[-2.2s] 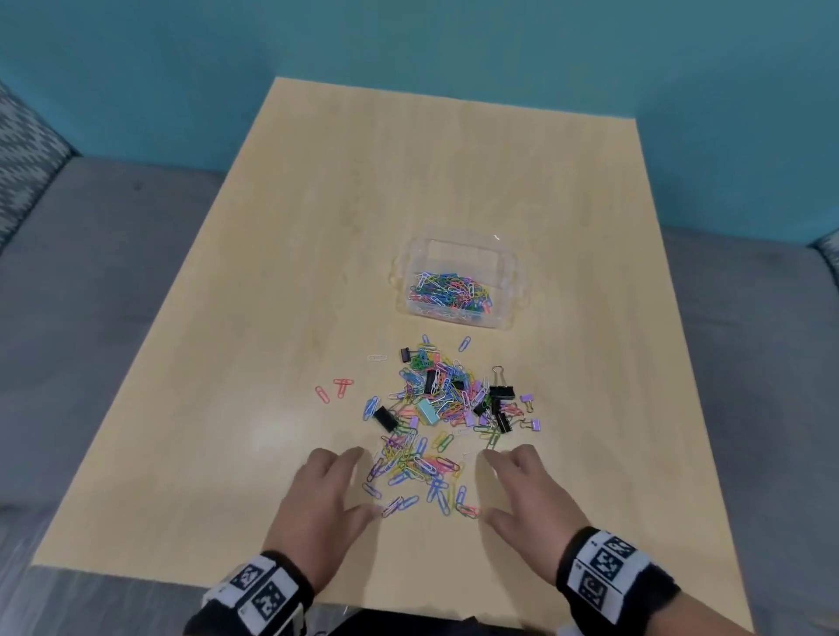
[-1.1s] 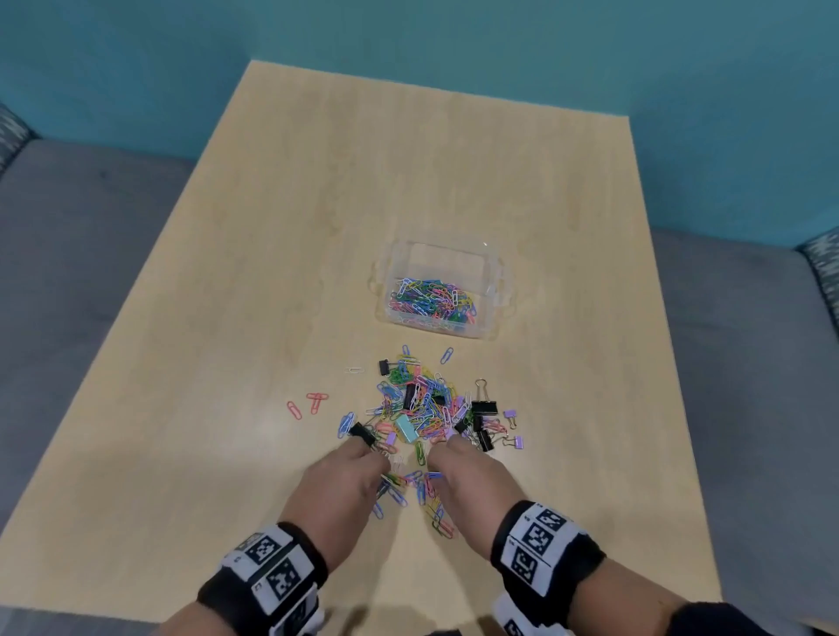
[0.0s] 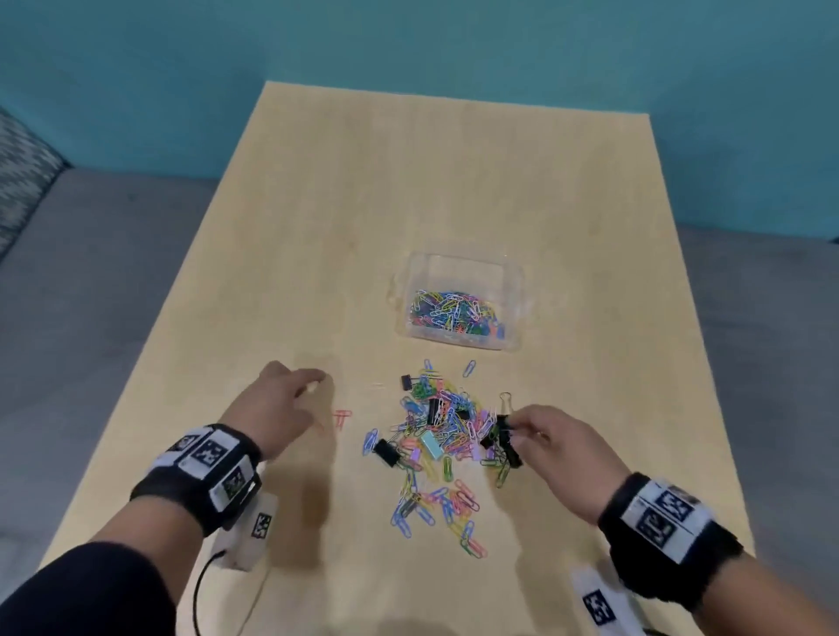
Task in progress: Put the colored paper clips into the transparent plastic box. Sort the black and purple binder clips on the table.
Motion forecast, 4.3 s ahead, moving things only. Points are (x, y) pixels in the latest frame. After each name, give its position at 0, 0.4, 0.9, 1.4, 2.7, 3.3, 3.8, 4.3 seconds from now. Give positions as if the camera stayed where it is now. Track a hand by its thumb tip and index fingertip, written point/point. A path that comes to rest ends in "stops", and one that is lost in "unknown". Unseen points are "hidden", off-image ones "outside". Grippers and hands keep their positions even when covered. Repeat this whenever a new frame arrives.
large black binder clip: (387, 452) (387, 452) (387, 452) (387, 452) (387, 452) (390, 458) (382, 486) (286, 468)
medium black binder clip: (511, 455) (511, 455) (511, 455) (511, 455) (511, 455) (511, 455) (512, 457) (536, 461)
left hand: (304, 417)/(326, 379) (334, 465)/(352, 458) (414, 546)/(418, 480) (416, 514)/(421, 509) (401, 321)/(407, 303) (395, 469)/(384, 455) (380, 506)/(376, 484) (291, 481)/(288, 453)
right hand: (516, 440)/(504, 427) (460, 528)/(448, 487) (474, 544)/(474, 489) (467, 512)/(451, 499) (495, 321)/(502, 305) (514, 525)/(504, 481) (521, 490)/(520, 463) (546, 490)/(516, 470)

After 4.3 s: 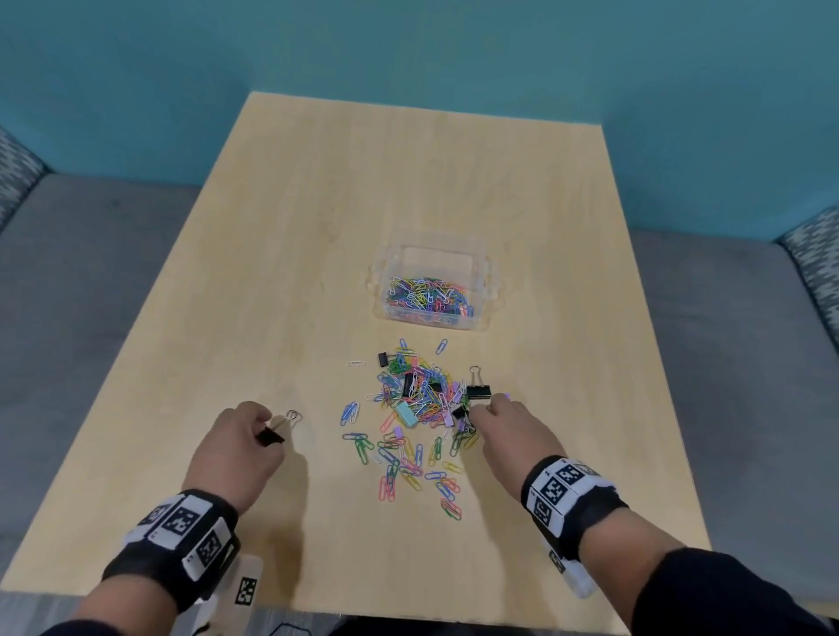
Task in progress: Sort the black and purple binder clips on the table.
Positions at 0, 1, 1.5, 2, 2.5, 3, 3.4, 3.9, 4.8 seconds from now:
medium black binder clip: (503, 425) (547, 430) (543, 430) (542, 430) (543, 429) (553, 417) stops
bunch of colored paper clips: (414, 469) (414, 469) (414, 469) (414, 469) (414, 469) (415, 468) (400, 462) (396, 458) (381, 450)
left hand: (275, 448)/(272, 422) (361, 407)/(365, 364) (372, 466)/(377, 418) (365, 472)/(363, 429) (358, 480)/(363, 428) (371, 491)/(379, 447) (391, 496)/(381, 437) (389, 470)/(384, 450) (353, 456)/(358, 452)
right hand: (512, 450)/(484, 433) (553, 441)/(537, 418) (523, 507)/(501, 453) (537, 434)/(546, 419) (544, 425)/(548, 419) (490, 542)/(461, 495) (418, 499)/(428, 441) (419, 476)/(414, 451) (408, 449)/(409, 434)

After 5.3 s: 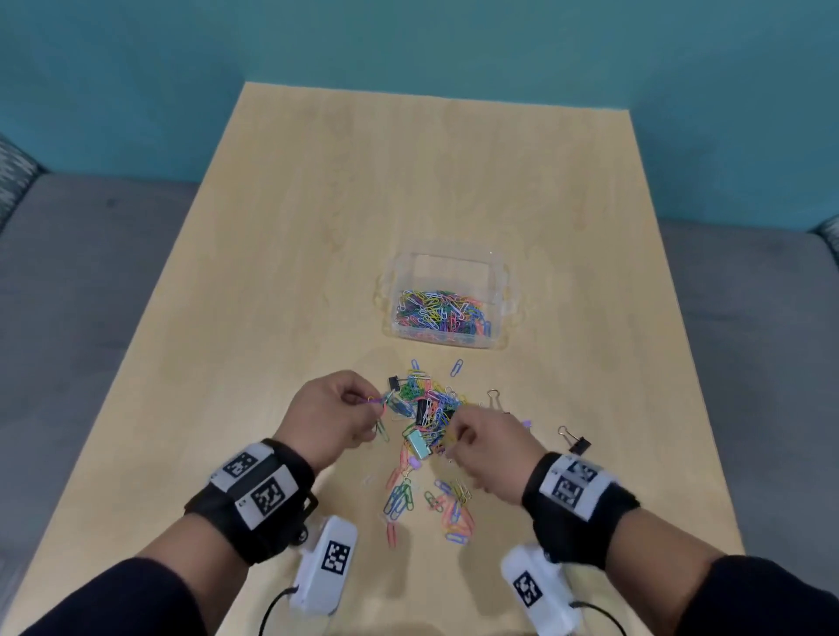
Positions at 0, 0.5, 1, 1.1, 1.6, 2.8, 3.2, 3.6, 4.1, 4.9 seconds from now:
light blue binder clip: (418, 443) (418, 443) (420, 444) (421, 446) (364, 447) (318, 439) stops
small black binder clip: (496, 475) (496, 475) (496, 475) (496, 475) hidden hidden (576, 477) stops
small purple binder clip: hidden hidden hidden hidden (508, 471) hidden (552, 461) stops
left hand: (378, 413)/(376, 411) (400, 307)/(397, 292) (434, 460)/(411, 438) (429, 467)/(409, 449) (375, 458)/(363, 454) (374, 525)/(400, 470) (383, 510)/(395, 461) (377, 508)/(392, 467) (378, 507)/(390, 465) (383, 508)/(395, 470)
right hand: (458, 446)/(456, 446) (479, 310)/(485, 296) (511, 518)/(487, 469) (514, 536)/(487, 480) (531, 530)/(520, 495) (567, 526)/(532, 459) (534, 541)/(500, 477) (523, 561)/(479, 493) (532, 552)/(492, 474) (515, 488)/(485, 429)

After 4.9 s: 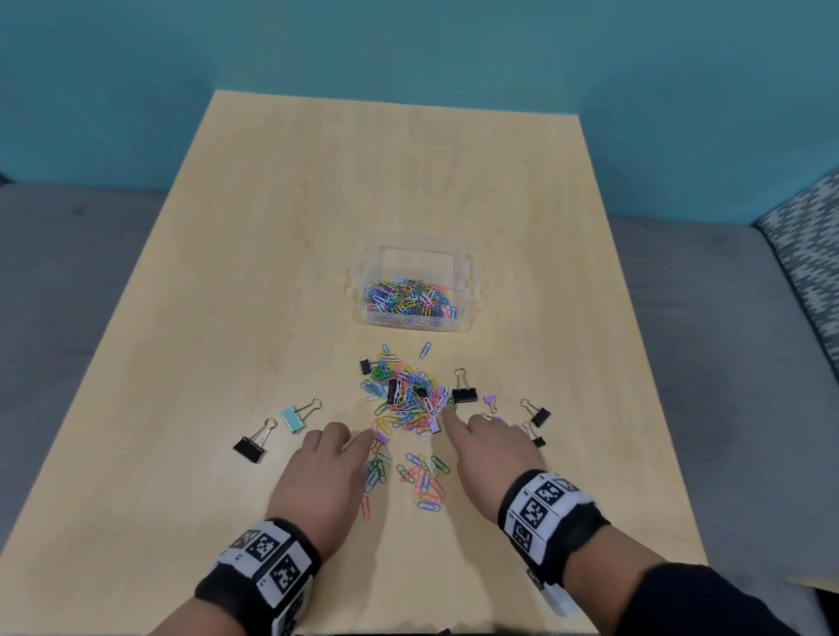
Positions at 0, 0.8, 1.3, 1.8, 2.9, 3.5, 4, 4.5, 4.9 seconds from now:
black binder clip: (392, 391) (392, 391) (392, 391) (392, 391) (376, 420) hidden hidden hidden (316, 387)
small black binder clip: (366, 367) (366, 367) (366, 367) (366, 367) (366, 367) (364, 367) (348, 368) (331, 370) (316, 372)
bunch of colored paper clips: (406, 476) (404, 471) (380, 465) (387, 467) (385, 460) (385, 460) (385, 460) (385, 460) (401, 459)
left hand: (357, 480)/(367, 446) (366, 481)/(379, 441) (367, 449)/(374, 416) (368, 445)/(377, 423) (371, 408)/(366, 404) (356, 381)/(353, 362) (368, 383)/(360, 376) (347, 367)/(348, 358) (383, 418)/(386, 383)
right hand: (480, 456)/(451, 403) (457, 494)/(429, 454) (429, 498)/(408, 444) (421, 465)/(404, 416) (437, 468)/(417, 440) (431, 478)/(409, 448) (427, 489)/(406, 454) (429, 485)/(406, 450) (437, 446)/(419, 408)

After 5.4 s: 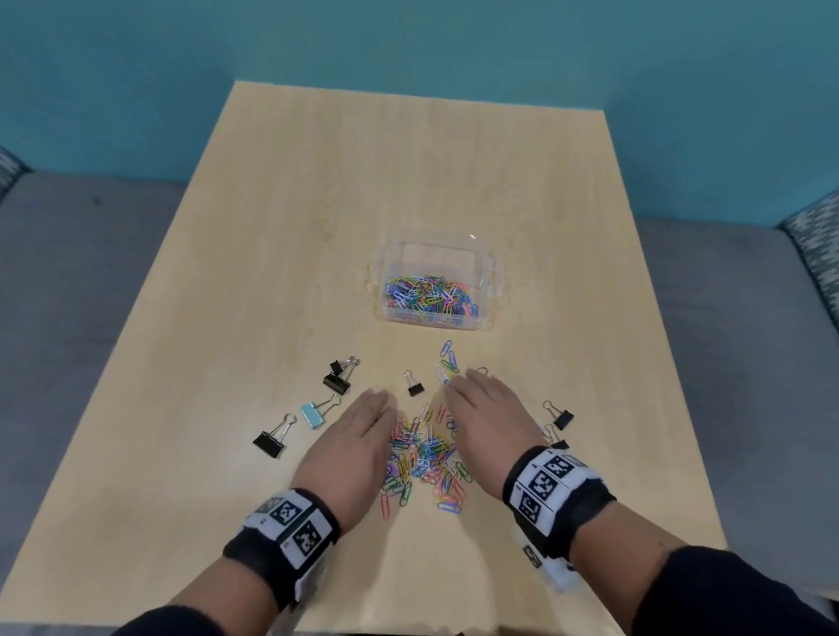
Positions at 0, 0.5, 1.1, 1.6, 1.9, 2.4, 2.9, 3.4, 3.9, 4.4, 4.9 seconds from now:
wide black binder clip: (487, 393) (487, 393) (503, 395) (507, 396) (510, 397) stops
small purple binder clip: hidden hidden (469, 437) (469, 437) (469, 437) (471, 437) (474, 437) (494, 434) stops
bunch of colored paper clips: (423, 459) (440, 462) (454, 470) (450, 468) (450, 468) (423, 468) (430, 458) (421, 451) (415, 450) (435, 465) (409, 457)
left hand: (381, 445)/(393, 407) (427, 420)/(434, 385) (442, 441)/(445, 409) (434, 435)/(433, 400) (450, 433)/(450, 403) (440, 390)/(461, 353) (405, 405)/(432, 359) (368, 453)/(390, 424) (356, 504)/(374, 467) (397, 444)/(426, 414) (344, 476)/(356, 433)
right hand: (471, 440)/(450, 398) (483, 461)/(468, 415) (511, 464)/(495, 422) (501, 444)/(483, 406) (505, 445)/(490, 401) (454, 448)/(452, 389) (499, 508)/(480, 464) (486, 518)/(461, 469) (491, 490)/(466, 441) (482, 515)/(470, 461) (468, 488)/(450, 436)

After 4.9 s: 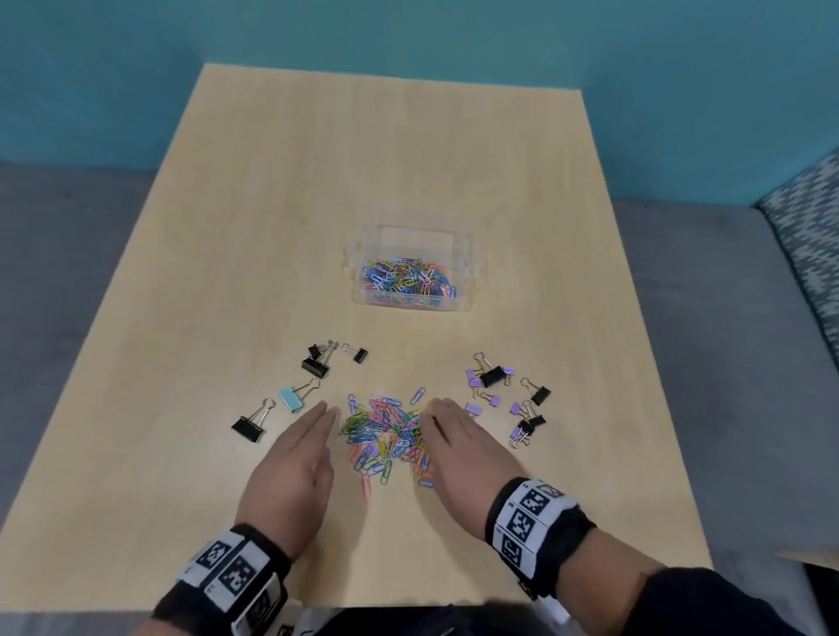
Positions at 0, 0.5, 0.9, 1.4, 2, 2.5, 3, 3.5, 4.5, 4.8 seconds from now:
left hand: (322, 456)/(334, 414) (389, 479)/(382, 397) (375, 444)/(382, 430) (362, 416)/(373, 419) (373, 299)/(376, 294) (355, 309)/(359, 306) (364, 458)/(371, 453) (366, 449)/(363, 449) (384, 455)/(382, 397) (366, 456)/(378, 444)
right hand: (446, 464)/(429, 414) (403, 463)/(408, 391) (432, 446)/(410, 423) (441, 421)/(421, 414) (433, 305)/(434, 304) (446, 304)/(444, 291) (439, 464)/(425, 450) (445, 472)/(433, 459) (412, 458)/(413, 400) (437, 441)/(417, 428)

